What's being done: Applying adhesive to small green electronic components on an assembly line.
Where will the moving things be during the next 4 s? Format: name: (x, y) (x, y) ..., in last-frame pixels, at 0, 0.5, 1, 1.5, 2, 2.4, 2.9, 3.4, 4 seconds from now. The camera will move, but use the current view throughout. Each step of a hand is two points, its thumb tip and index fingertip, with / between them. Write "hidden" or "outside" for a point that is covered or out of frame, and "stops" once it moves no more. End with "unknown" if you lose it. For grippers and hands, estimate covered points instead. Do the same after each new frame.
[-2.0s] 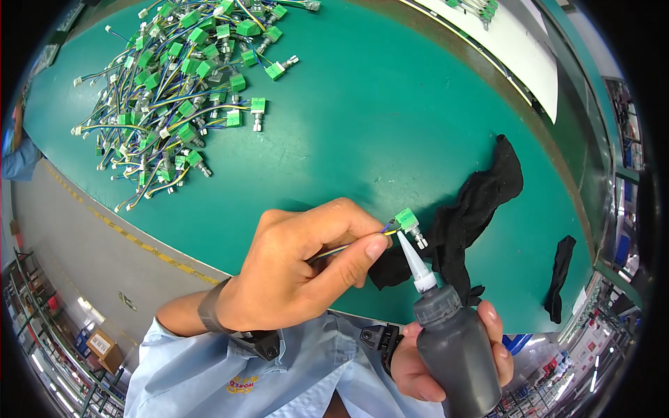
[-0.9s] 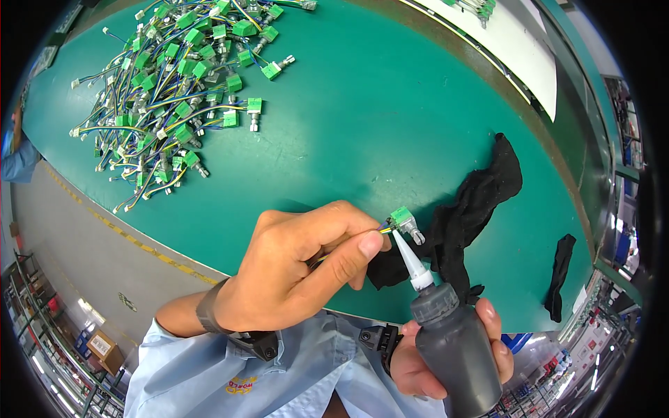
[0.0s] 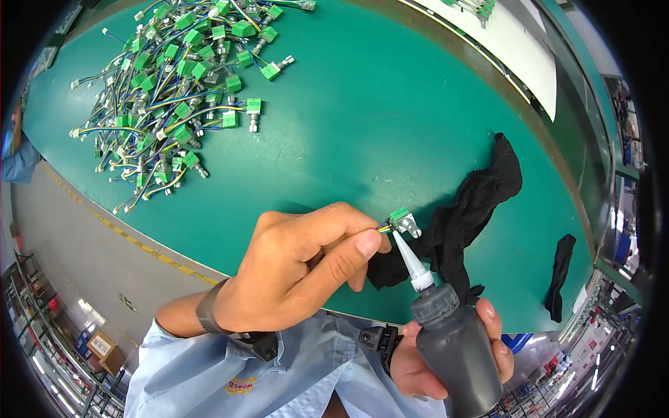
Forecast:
dark glue bottle with white nozzle: (455, 347) (455, 349) (484, 345) (487, 321) (507, 324) (516, 321) (475, 301) (490, 308) (509, 317)
green potentiometer with wires: (400, 217) (403, 223) (396, 212) (332, 214) hidden outside outside outside hidden
left hand: (370, 236)/(374, 246) (371, 234)/(375, 243) (374, 235)/(376, 241) (274, 224)/(277, 231) outside unknown

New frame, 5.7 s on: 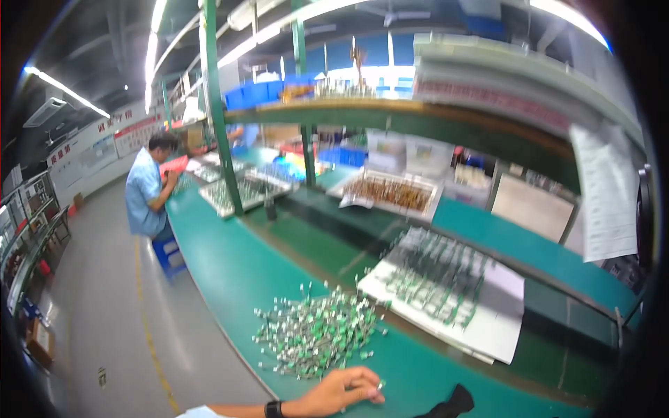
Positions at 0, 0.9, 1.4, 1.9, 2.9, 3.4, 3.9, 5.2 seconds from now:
green potentiometer with wires: (378, 387) (402, 410) (392, 407) (395, 414) (397, 416) stops
left hand: (376, 390)/(377, 392) (393, 416)/(393, 417) (387, 416)/outside outside stops

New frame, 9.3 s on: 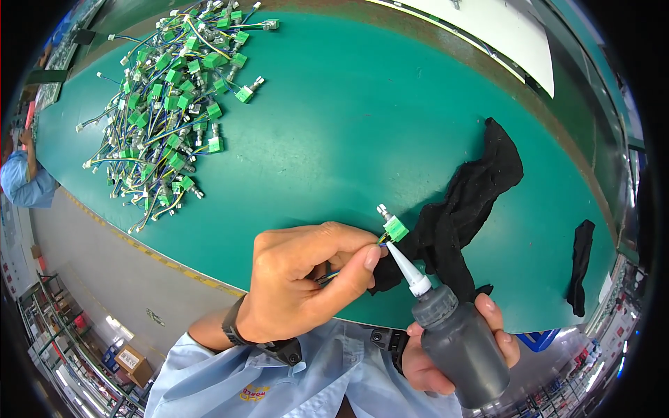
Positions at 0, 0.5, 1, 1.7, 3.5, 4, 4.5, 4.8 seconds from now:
green potentiometer with wires: (395, 229) (396, 230) (395, 230) (393, 230) (392, 230) (392, 229) (389, 228) (382, 223)

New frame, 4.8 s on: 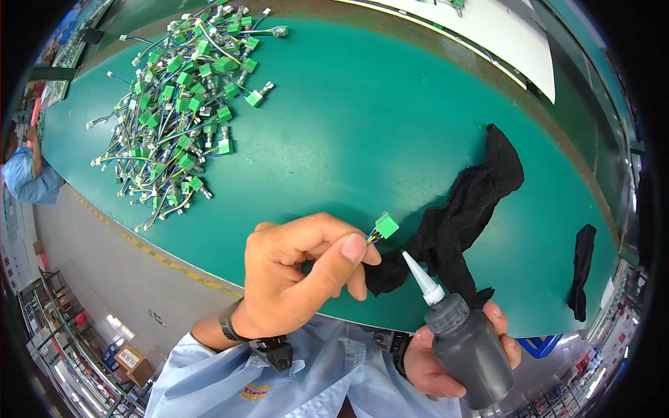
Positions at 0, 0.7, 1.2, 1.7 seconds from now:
dark glue bottle with white nozzle: (467, 347) (480, 340) (505, 342) (530, 329)
green potentiometer with wires: (386, 226) (367, 199) (403, 182) (477, 8)
left hand: (354, 234)/(364, 257) (342, 231)/(353, 238) (353, 209)/(356, 199) outside
right hand: (449, 395)/(512, 346) (480, 379)/(521, 321) (505, 370)/(536, 327) (527, 339)/(551, 333)

